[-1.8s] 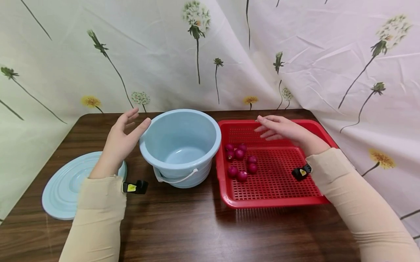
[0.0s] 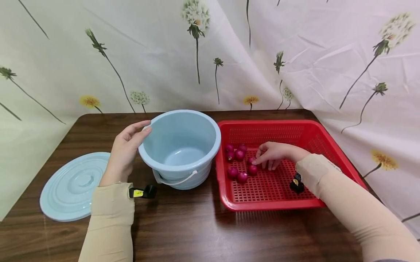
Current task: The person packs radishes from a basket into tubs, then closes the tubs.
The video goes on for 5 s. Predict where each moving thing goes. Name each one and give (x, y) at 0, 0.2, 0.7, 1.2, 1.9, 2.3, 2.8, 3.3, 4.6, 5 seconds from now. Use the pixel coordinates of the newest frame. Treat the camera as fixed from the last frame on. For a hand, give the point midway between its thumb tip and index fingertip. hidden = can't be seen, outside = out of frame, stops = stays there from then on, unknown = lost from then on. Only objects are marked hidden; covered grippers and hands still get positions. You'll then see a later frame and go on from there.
small red radish: (251, 161) (251, 162) (252, 161) (251, 158) (236, 130) (219, 120) (195, 123) (188, 127) hidden hidden
right hand: (247, 161) (246, 160) (243, 160) (243, 157) (228, 131) (212, 121) (188, 122) (181, 127) (201, 130) (221, 139)

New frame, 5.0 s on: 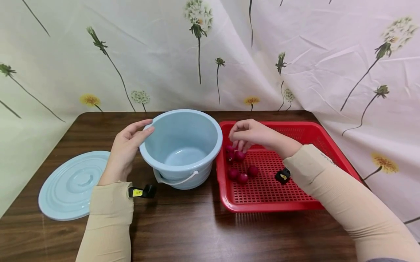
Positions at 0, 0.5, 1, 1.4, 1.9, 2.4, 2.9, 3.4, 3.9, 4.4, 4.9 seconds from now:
small red radish: (253, 171) (253, 171) (253, 171) (253, 171) (253, 171) (251, 166) (246, 157) (239, 143) (228, 133) (213, 123) (198, 125)
right hand: (222, 139) (235, 152) (240, 161) (242, 167) (243, 171) (243, 166) (237, 158) (230, 144) (219, 135) (204, 124) (190, 125)

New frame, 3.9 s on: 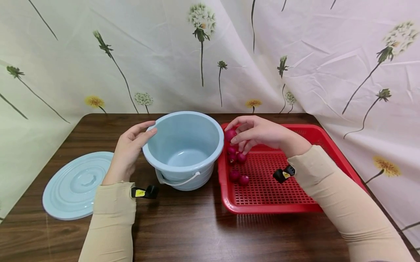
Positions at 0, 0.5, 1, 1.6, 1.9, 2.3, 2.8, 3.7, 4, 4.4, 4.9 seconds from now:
small red radish: (230, 135) (215, 125) (201, 127) (196, 131) (194, 134) (198, 143) (204, 155) stops
right hand: (221, 137) (207, 126) (192, 127) (187, 131) (187, 130) (188, 130) (199, 127) (225, 141) (228, 146) (230, 151) (231, 158)

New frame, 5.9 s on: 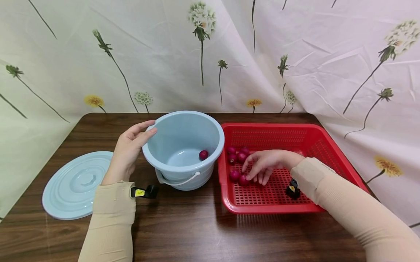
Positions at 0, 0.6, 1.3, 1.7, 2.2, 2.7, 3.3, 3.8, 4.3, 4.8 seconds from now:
small red radish: (243, 180) (244, 180) (244, 178) (244, 173) (241, 167) (236, 153) (220, 138) (208, 133) (205, 130) (190, 144)
right hand: (237, 175) (238, 179) (237, 177) (236, 173) (234, 166) (229, 154) (214, 139) (203, 134) (198, 131) (200, 130)

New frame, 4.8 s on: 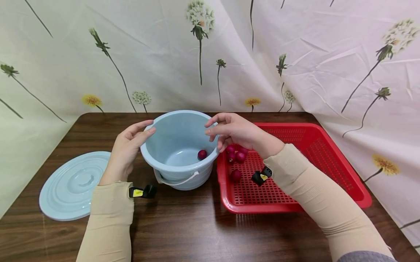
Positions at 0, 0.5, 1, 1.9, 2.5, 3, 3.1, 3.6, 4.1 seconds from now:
small red radish: (187, 145) (170, 161) stops
small red radish: (236, 176) (236, 176) (236, 176) (236, 176) (236, 176) (236, 177) (236, 177) (236, 173) (235, 164)
right hand: (198, 129) (203, 129) (220, 134) (225, 156) (227, 169) (227, 174) (227, 175) (227, 173) (226, 165)

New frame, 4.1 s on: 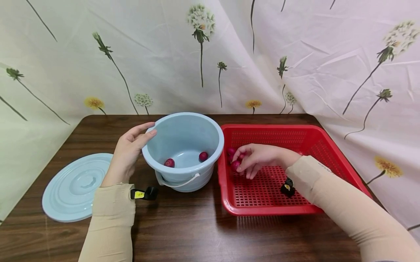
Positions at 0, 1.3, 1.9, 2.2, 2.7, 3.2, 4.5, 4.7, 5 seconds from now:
small red radish: (236, 166) (226, 136) (217, 131) (213, 131) (207, 147) hidden hidden hidden hidden
right hand: (227, 166) (219, 135) (209, 130) (205, 131) (205, 131) (208, 130) (229, 137) (230, 141) (230, 145)

